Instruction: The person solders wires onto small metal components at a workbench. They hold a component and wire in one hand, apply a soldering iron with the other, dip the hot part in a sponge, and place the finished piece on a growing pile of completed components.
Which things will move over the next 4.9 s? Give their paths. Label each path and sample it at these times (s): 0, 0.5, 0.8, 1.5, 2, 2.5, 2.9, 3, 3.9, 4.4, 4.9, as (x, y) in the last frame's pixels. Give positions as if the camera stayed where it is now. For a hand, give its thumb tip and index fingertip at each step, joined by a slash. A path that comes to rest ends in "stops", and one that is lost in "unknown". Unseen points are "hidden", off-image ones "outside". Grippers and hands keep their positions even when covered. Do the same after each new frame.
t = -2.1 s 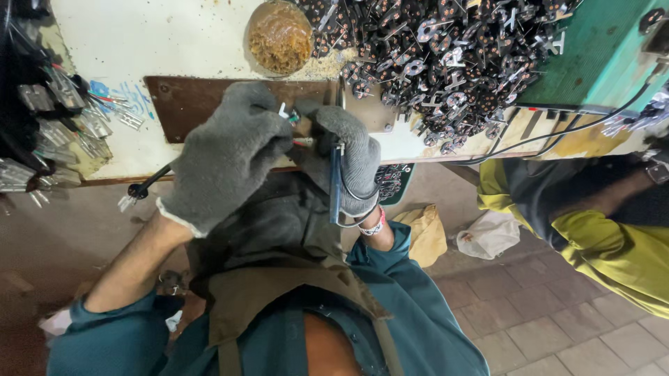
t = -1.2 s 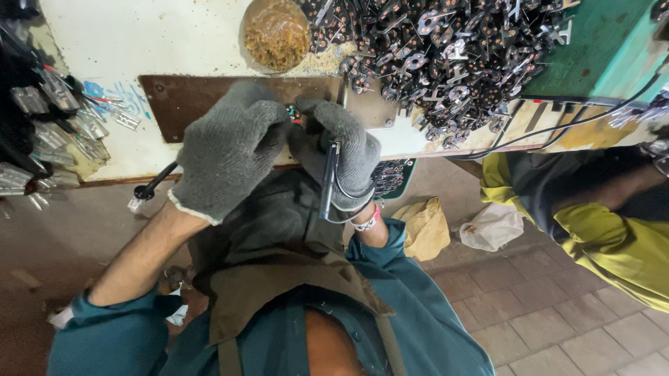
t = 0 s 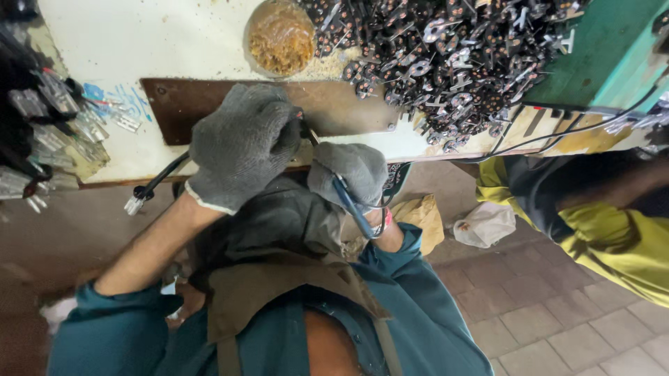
blue soldering iron: (337, 180) (343, 176) (342, 172) (333, 171) (372, 163) (357, 168) (337, 153) (335, 154) (367, 195) (321, 174) (355, 170)
black cable with colored wires: (176, 163) (176, 166) (176, 164) (174, 163) (175, 162) (137, 166) (141, 163) (140, 163) (167, 161) (160, 164) (262, 121)
small round metal component: (298, 113) (298, 115) (295, 115) (294, 112) (295, 115) (259, 109) (265, 108) (265, 107) (289, 121) (280, 121) (282, 76)
small round metal component: hidden hidden hidden hidden hidden (308, 112) (309, 107) (309, 106) (312, 95) stops
left hand: (294, 120)/(286, 113) (295, 126)/(285, 121) (292, 131)/(286, 119) (290, 130)/(283, 119) (287, 132)/(282, 123) (251, 116)/(245, 114) (256, 124)/(248, 119) (256, 124)/(248, 118) (281, 135)/(278, 130) (268, 141)/(256, 118) (279, 129)/(258, 92)
right hand: (316, 168)/(319, 155) (320, 160)/(322, 151) (322, 160)/(320, 153) (316, 153)/(319, 147) (342, 129)/(358, 121) (306, 120)/(335, 115) (315, 128)/(322, 114) (309, 133)/(308, 118) (325, 174)/(338, 160) (304, 149)/(306, 146) (345, 140)/(348, 139)

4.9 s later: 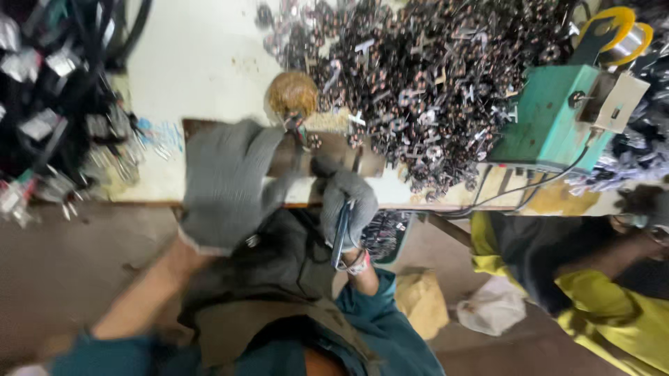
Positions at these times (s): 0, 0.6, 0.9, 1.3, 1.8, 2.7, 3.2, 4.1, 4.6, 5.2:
blue soldering iron: (348, 206) (355, 213) (357, 211) (360, 204) (356, 203) (325, 218) (345, 199) (333, 212) (353, 202) (343, 190)
black cable with colored wires: (274, 157) (268, 186) (243, 198) hidden hidden hidden hidden hidden hidden hidden
black cable with colored wires: hidden hidden hidden hidden hidden (303, 193) (296, 192) (273, 183) (302, 213) (259, 161)
small round metal component: (293, 124) (281, 133) (308, 150) hidden hidden hidden hidden hidden hidden hidden
left hand: (287, 163)/(274, 134) (262, 197)/(253, 189) (229, 199)/(228, 173) (288, 128)/(299, 91) (176, 49)/(159, 23) (282, 222)/(289, 212) (284, 203)/(281, 189) (271, 196)/(274, 188) (289, 199)/(285, 194) (257, 162)/(254, 155)
right hand: (340, 180)/(343, 179) (342, 182)/(334, 187) (343, 186)/(343, 190) (344, 180)/(341, 177) (336, 185)/(347, 176) (319, 211)/(321, 206) (307, 198)/(336, 176) (305, 212)/(327, 186) (314, 203)/(331, 184) (320, 162)/(336, 158)

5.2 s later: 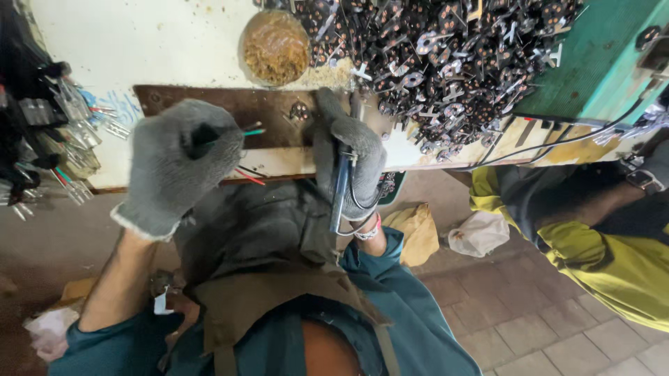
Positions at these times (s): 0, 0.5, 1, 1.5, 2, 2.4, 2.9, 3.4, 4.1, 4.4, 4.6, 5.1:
blue soldering iron: (346, 162) (373, 166) (338, 181) (326, 190) (331, 184) (338, 182) (322, 186) (380, 154) (342, 175) (337, 160) (319, 181) (350, 174)
black cable with colored wires: (243, 134) (277, 125) (279, 125) (283, 126) (286, 123) (285, 122) (285, 120) (284, 119) (284, 131) (277, 130) (269, 130) (280, 133)
small round metal component: (299, 111) (299, 111) (299, 111) (299, 111) (299, 111) (299, 111) (299, 111) (278, 131) (279, 125) (279, 126) (279, 126) (281, 135)
left hand: (240, 135)/(235, 126) (272, 135)/(265, 130) (270, 132)/(266, 120) (279, 139)/(275, 130) (283, 134)/(274, 128) (289, 143)/(277, 122) (289, 141)/(278, 120) (284, 132)/(278, 117) (286, 140)/(278, 128) (284, 138)/(276, 123) (284, 128)/(274, 126) (278, 160)/(277, 148)
right hand: (316, 128)/(336, 125) (350, 143)/(352, 129) (318, 168)/(320, 153) (306, 167)/(308, 158) (305, 164)/(309, 154) (311, 168)/(315, 153) (298, 169)/(303, 154) (352, 151)/(353, 131) (320, 151)/(315, 148) (321, 142)/(322, 133) (299, 158)/(301, 148) (299, 157)/(325, 146)

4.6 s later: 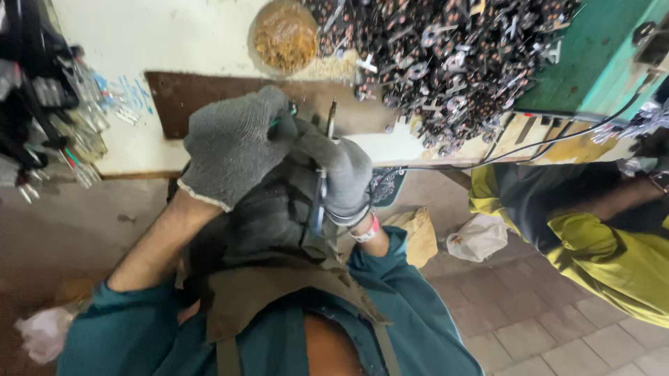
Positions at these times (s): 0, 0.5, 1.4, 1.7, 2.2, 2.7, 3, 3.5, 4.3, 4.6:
blue soldering iron: (323, 175) (353, 170) (367, 158) (346, 175) (330, 165) (331, 161) (333, 159) (335, 156) (343, 181) (333, 188)
black cable with colored wires: (276, 122) (286, 127) (246, 29) (275, 145) (293, 148) (295, 137) (290, 123) (280, 123) (289, 124) (290, 127)
small round metal component: (292, 108) (296, 107) outside (275, 116) (282, 117) (288, 117) stops
left hand: (291, 121)/(281, 118) (284, 151)/(284, 139) (259, 15)/(250, 18) (271, 149)/(267, 142) (286, 157)/(278, 141) (286, 149)/(281, 137) (281, 131)/(274, 123) (281, 129)/(273, 121) (286, 130)/(276, 122) (287, 138)/(275, 133)
right hand: (304, 153)/(306, 142) (303, 152)/(329, 141) (328, 140)/(341, 133) (314, 147)/(335, 146) (303, 146)/(305, 131) (297, 150)/(316, 126) (291, 141)/(298, 116) (293, 140)/(300, 114) (320, 170)/(326, 158) (311, 177)/(317, 163)

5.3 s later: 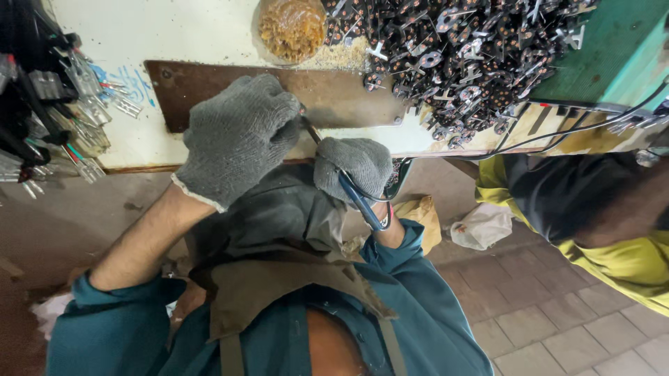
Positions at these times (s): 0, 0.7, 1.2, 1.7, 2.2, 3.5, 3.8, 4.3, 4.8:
blue soldering iron: (341, 174) (329, 183) (327, 177) (344, 181) (369, 166) (361, 156) (333, 168) (338, 154) (374, 144)
black cable with colored wires: hidden hidden (294, 113) (276, 110) (256, 107) (302, 111) (289, 112) (264, 113) hidden
small round metal component: (301, 108) (300, 107) (300, 107) (287, 104) (273, 100) (305, 106) (303, 106) (299, 105) hidden
left hand: (296, 122)/(289, 113) (289, 123)/(288, 113) (290, 116)/(283, 114) (293, 120)/(286, 111) (262, 114)/(251, 116) (294, 119)/(286, 117) (302, 125)/(287, 116) (262, 136)/(256, 105) outside
right hand: (325, 155)/(328, 148) (315, 170)/(306, 159) (314, 171)/(311, 152) (323, 162)/(325, 146) (331, 145)/(340, 135) (323, 157)/(344, 136) (316, 144)/(312, 129) (318, 132)/(317, 118) (357, 117)/(365, 110)

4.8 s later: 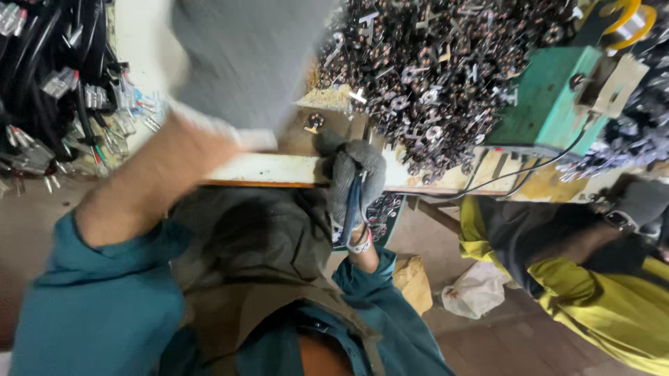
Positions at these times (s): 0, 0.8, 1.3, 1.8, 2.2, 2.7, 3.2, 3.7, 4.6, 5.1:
blue soldering iron: (359, 181) (352, 180) (371, 194) (339, 190) (342, 190) (338, 180) (314, 198) (345, 184) (340, 172) (326, 174)
black cable with colored wires: hidden hidden (288, 190) (276, 169) (285, 177) (278, 180) (273, 169) (283, 173) (243, 94) (273, 151)
small round metal component: (315, 122) (315, 122) (315, 122) (315, 122) (315, 122) (315, 122) (315, 122) (315, 122) (311, 125) (291, 136)
left hand: (346, 35)/(362, 1) (52, 87)/(54, 66) (268, 200)/(272, 187) (272, 182)/(270, 167) (279, 188)/(276, 175) (273, 177)/(264, 170) (269, 178)/(268, 168) (275, 184)/(272, 173) (253, 90)/(243, 94) (267, 149)/(261, 140)
right hand: (344, 158)/(352, 152) (339, 155)/(348, 148) (355, 159)/(350, 149) (300, 178)/(313, 164) (296, 181)/(337, 165) (293, 180)/(322, 159) (282, 193)/(299, 170) (296, 189)/(326, 159) (311, 147)/(337, 140) (291, 154)/(316, 140)

